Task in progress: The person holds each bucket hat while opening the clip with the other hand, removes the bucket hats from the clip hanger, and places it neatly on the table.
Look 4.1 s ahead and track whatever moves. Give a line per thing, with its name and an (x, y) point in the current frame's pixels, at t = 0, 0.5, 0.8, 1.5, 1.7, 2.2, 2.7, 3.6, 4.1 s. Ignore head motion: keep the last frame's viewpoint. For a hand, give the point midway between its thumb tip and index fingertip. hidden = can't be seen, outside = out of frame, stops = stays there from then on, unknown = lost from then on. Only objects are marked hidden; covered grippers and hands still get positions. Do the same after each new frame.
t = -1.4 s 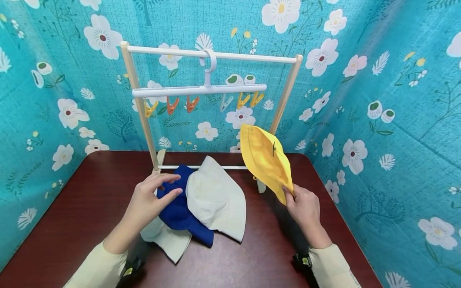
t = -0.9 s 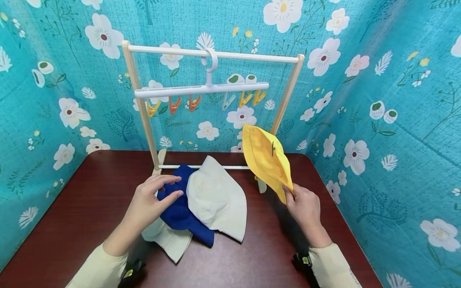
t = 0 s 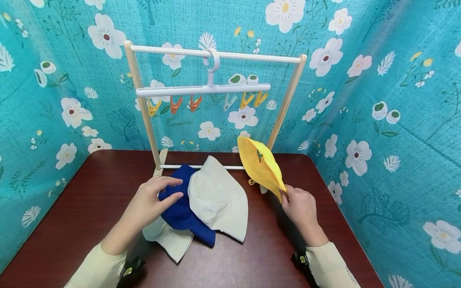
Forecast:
yellow bucket hat: (262, 166) (255, 168) (252, 168) (248, 172) (245, 174) (242, 177) (240, 178) (239, 183) (239, 184)
left hand: (185, 189) (182, 187) (180, 187) (178, 186) (178, 187) (177, 187) (176, 186) (170, 181) (171, 182)
right hand: (287, 193) (284, 193) (282, 193) (281, 193) (279, 195) (277, 201) (273, 202) (264, 211) (262, 218)

